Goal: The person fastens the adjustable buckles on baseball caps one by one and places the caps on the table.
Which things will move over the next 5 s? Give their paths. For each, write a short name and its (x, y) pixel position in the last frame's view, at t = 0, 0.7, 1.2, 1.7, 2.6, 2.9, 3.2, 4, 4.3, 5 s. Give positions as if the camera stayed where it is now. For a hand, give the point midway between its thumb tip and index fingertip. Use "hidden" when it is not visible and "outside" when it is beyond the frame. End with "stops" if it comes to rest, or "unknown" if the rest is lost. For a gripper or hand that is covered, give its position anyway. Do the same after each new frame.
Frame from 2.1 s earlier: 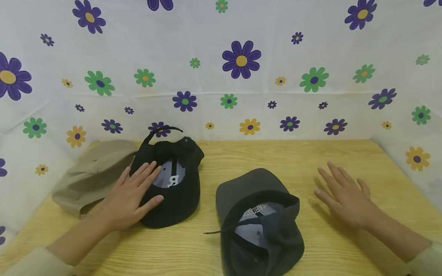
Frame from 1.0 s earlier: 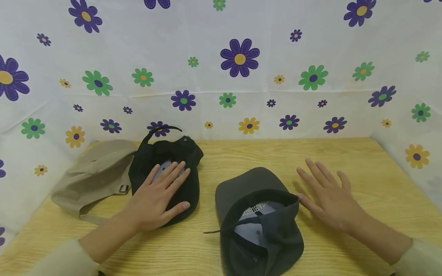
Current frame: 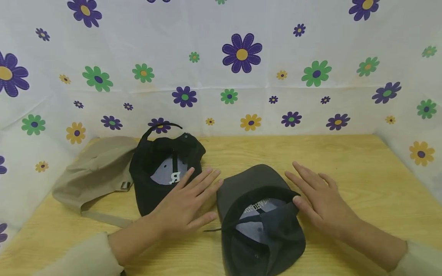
dark gray Colorado baseball cap: (261, 220) (263, 218) (263, 220) (265, 222) (272, 211) (276, 208) (277, 205) (271, 208) (278, 206) (272, 184)
left hand: (213, 193) (226, 203) (227, 205) (228, 204) (230, 201) (231, 194) (234, 194) (239, 180) (244, 183) (238, 202)
right hand: (278, 182) (277, 188) (277, 197) (290, 215) (296, 194) (299, 185) (297, 177) (282, 176) (285, 172) (258, 192)

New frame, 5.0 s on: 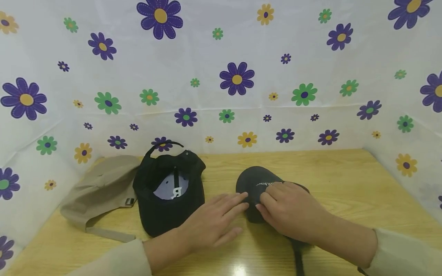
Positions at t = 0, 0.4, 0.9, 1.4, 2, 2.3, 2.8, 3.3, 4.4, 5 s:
dark gray Colorado baseball cap: (268, 193) (272, 197) (275, 206) (274, 204) (253, 203) (252, 202) (251, 202) (245, 196) stops
left hand: (237, 212) (237, 213) (243, 227) (238, 221) (214, 211) (211, 215) (219, 231) (258, 246) (253, 247) (254, 247)
right hand: (254, 200) (249, 216) (278, 206) (280, 205) (280, 221) (275, 234) (275, 235) (263, 226) (259, 231) (255, 244)

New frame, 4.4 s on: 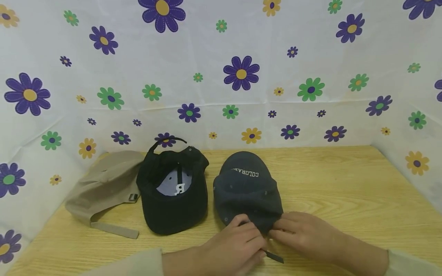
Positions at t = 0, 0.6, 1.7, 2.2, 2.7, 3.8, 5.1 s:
dark gray Colorado baseball cap: (247, 193) (247, 193) (243, 193) (244, 194) (242, 193) (241, 189) (240, 188)
left hand: (257, 246) (258, 246) (253, 245) (251, 252) (251, 247) (244, 227) (247, 225)
right hand: (263, 230) (258, 242) (261, 228) (258, 231) (258, 225) (252, 221) (251, 221)

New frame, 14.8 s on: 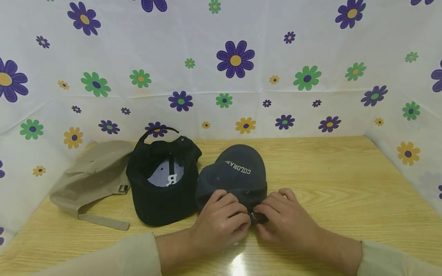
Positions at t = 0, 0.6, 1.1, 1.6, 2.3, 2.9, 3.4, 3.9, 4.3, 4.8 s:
dark gray Colorado baseball cap: (233, 179) (234, 180) (234, 180) (234, 181) (234, 182) (236, 186) (243, 180) stops
left hand: (240, 213) (241, 216) (242, 215) (240, 215) (243, 222) (248, 232) (235, 209) (232, 204) (233, 205) (229, 217)
right hand: (247, 212) (246, 211) (245, 212) (240, 216) (241, 224) (241, 228) (254, 217) (256, 213) stops

